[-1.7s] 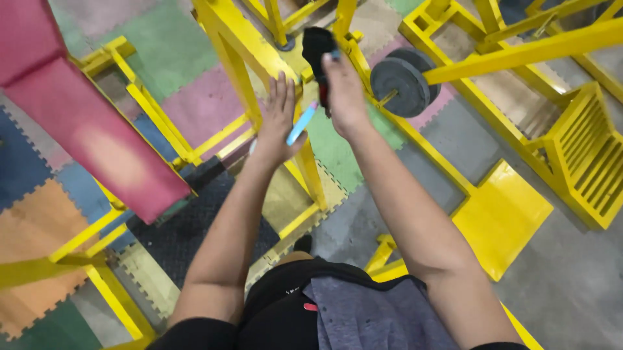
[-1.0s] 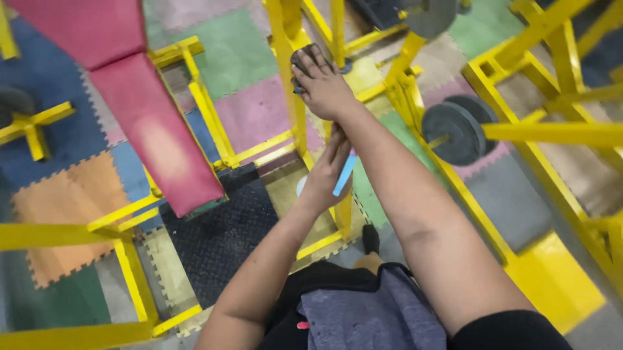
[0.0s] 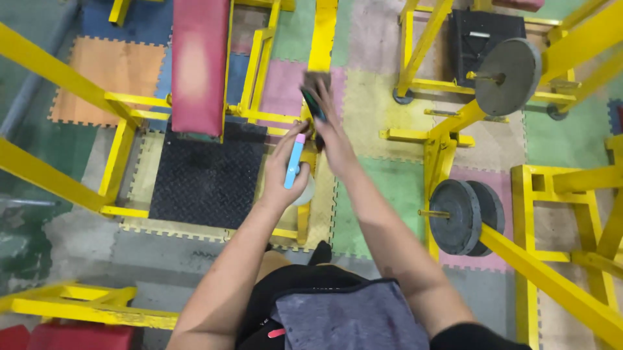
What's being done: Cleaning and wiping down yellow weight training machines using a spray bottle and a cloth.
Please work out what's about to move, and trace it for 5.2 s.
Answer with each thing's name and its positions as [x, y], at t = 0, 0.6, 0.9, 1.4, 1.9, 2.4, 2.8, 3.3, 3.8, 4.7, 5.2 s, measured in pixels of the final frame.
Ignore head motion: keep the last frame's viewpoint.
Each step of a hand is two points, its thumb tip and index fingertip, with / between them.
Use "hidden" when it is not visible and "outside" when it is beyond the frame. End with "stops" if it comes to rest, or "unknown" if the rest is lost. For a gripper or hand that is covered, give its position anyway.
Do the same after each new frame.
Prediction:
spray bottle with blue and pink head: [294, 165] [298, 162] [295, 162] [288, 167] [288, 172] [284, 174] [290, 168] [290, 177] [287, 170] [279, 165] [283, 169]
black cleaning cloth: [314, 95] [329, 54] [335, 44] [328, 142] [326, 143] [317, 181] [322, 157] [308, 217] [306, 205] [375, 140] [317, 82]
left hand: [301, 163]/[304, 130] [304, 161]/[303, 125] [301, 162]/[299, 121] [296, 169]/[300, 133] [293, 173]/[303, 140] [291, 167]/[305, 139] [294, 163]/[309, 137] [298, 167]/[309, 150] [295, 163]/[307, 143] [281, 170]/[300, 138] [284, 171]/[297, 136]
right hand: [314, 121]/[309, 89] [327, 56]/[316, 61] [333, 36]/[313, 39] [327, 145]/[311, 137] [333, 130]/[310, 124] [321, 161]/[305, 158] [328, 143]/[308, 140] [309, 196]/[297, 195] [315, 177]/[302, 163] [378, 149]/[370, 129] [302, 103]/[312, 72]

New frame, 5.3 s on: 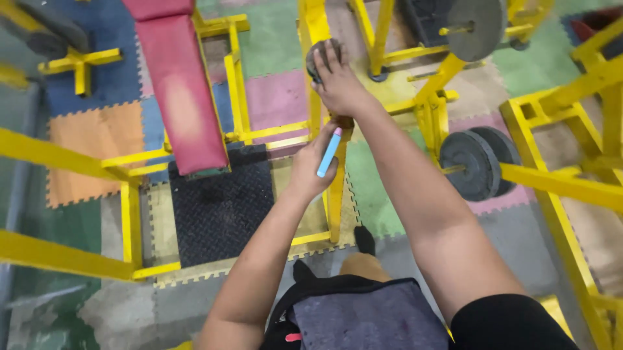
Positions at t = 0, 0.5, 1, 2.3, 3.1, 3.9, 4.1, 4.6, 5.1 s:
spray bottle with blue and pink head: [328, 155] [341, 151] [364, 147] [379, 147] [383, 81] [359, 78] stops
black cleaning cloth: [322, 58] [316, 30] [342, 82] [380, 103] [377, 36] [323, 2] outside outside outside
left hand: [331, 159]/[335, 121] [345, 148]/[340, 115] [365, 132]/[350, 114] [382, 140]/[370, 119] [392, 77]/[374, 65] [366, 62]/[349, 47] [368, 63]/[351, 49] [365, 65]/[348, 47] [364, 64]/[348, 44]
right hand: [314, 87]/[317, 55] [308, 54]/[306, 26] [350, 108]/[329, 108] [411, 81]/[386, 82] [392, 19]/[365, 25] outside outside outside outside

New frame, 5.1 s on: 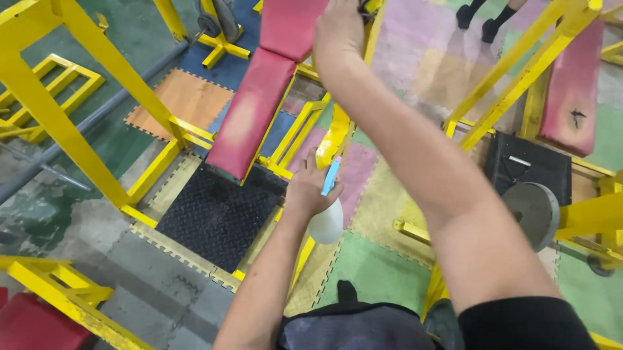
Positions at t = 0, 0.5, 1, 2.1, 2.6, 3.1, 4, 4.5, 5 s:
spray bottle with blue and pink head: [328, 196] [329, 200] [329, 197] [336, 186] [338, 180] [339, 180] [344, 275] [286, 331] [273, 341]
black cleaning cloth: [364, 10] [327, 108] [335, 131] [339, 171] [343, 172] [336, 190] [337, 221] [302, 255] [297, 290]
left hand: [339, 184]/[337, 160] [341, 188]/[338, 170] [342, 187]/[340, 167] [344, 185]/[341, 166] [348, 181]/[339, 167] [349, 181]/[341, 165] [342, 275]/[354, 248] [293, 332]/[289, 307] [281, 341]/[274, 319]
right hand: [327, 34]/[330, 14] [315, 134]/[316, 133] [345, 146]/[334, 143] [345, 152]/[329, 149] [351, 157]/[334, 154] [337, 180]/[329, 174] [349, 221]/[341, 217] [311, 240]/[300, 243] [301, 275]/[295, 272]

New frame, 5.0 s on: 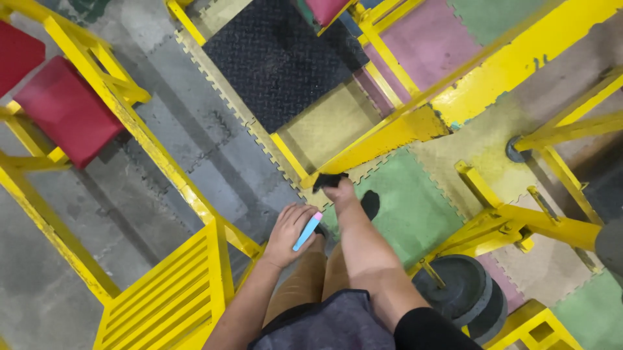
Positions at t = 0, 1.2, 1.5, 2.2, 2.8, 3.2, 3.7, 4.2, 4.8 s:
spray bottle with blue and pink head: [307, 232] [360, 212] [397, 187] [409, 178] [433, 214] [513, 250] outside outside outside
black cleaning cloth: [329, 181] [513, 142] [473, 62] [478, 41] [480, 209] [552, 208] outside outside outside
left hand: [314, 236]/[315, 212] [370, 214]/[383, 192] [410, 190]/[429, 162] [431, 176]/[444, 155] [445, 217]/[468, 180] [531, 259]/[530, 240] outside outside outside
right hand: [339, 169]/[334, 163] [508, 156]/[497, 132] [458, 92]/[462, 51] [481, 78]/[481, 61] [524, 226]/[496, 195] [566, 239]/[537, 216] outside outside outside

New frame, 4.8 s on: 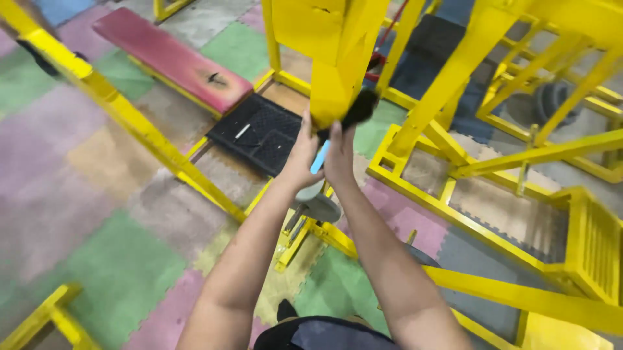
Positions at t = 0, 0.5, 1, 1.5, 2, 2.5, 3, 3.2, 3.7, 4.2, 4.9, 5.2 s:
spray bottle with blue and pink head: [315, 169] [319, 164] [316, 160] [320, 165] [316, 169] [297, 202] [303, 237] [302, 233] [316, 213] [319, 207] [297, 203] [297, 201]
black cleaning cloth: [354, 113] [389, 18] outside [378, 13] [340, 87] [314, 151] [307, 170] [306, 124] [354, 124] [351, 145] [340, 170] [345, 164]
left hand: [329, 164]/[326, 120] [330, 160]/[330, 130] [327, 155]/[326, 127] [330, 159]/[328, 141] [327, 165]/[325, 147] [305, 208]/[300, 184] [310, 246]/[302, 224] [308, 241]/[301, 220] [323, 222]/[319, 197] [321, 219]/[318, 194] [297, 213]/[303, 187] [293, 206]/[302, 192]
right hand: [338, 123]/[348, 109] [391, 27]/outside outside [362, 41]/[372, 7] [341, 112]/[333, 84] [317, 166]/[303, 146] [317, 188]/[304, 174] [318, 137]/[302, 119] [341, 144]/[346, 125] [357, 136]/[346, 136] [341, 154]/[332, 152] [353, 161]/[344, 160]

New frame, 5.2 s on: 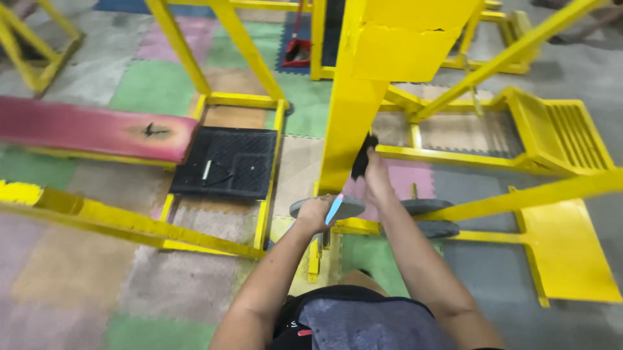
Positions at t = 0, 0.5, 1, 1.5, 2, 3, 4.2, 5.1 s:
spray bottle with blue and pink head: [333, 210] [329, 212] [327, 216] [307, 221] [303, 224] [294, 230] [318, 254] [445, 285]
black cleaning cloth: [363, 156] [326, 147] [319, 99] [314, 129] [323, 83] [320, 166] [354, 252] [471, 284]
left hand: [332, 217]/[333, 200] [328, 222]/[327, 196] [324, 224]/[324, 196] [310, 223]/[319, 208] [305, 229]/[316, 212] [306, 237]/[317, 221] [327, 263]/[336, 249] [436, 293]/[445, 281]
right hand: [371, 149]/[358, 152] [329, 168]/[326, 144] [331, 123]/[327, 101] [313, 152]/[314, 125] [325, 116]/[330, 81] [311, 185]/[315, 172] [373, 265]/[365, 247] [488, 291]/[477, 280]

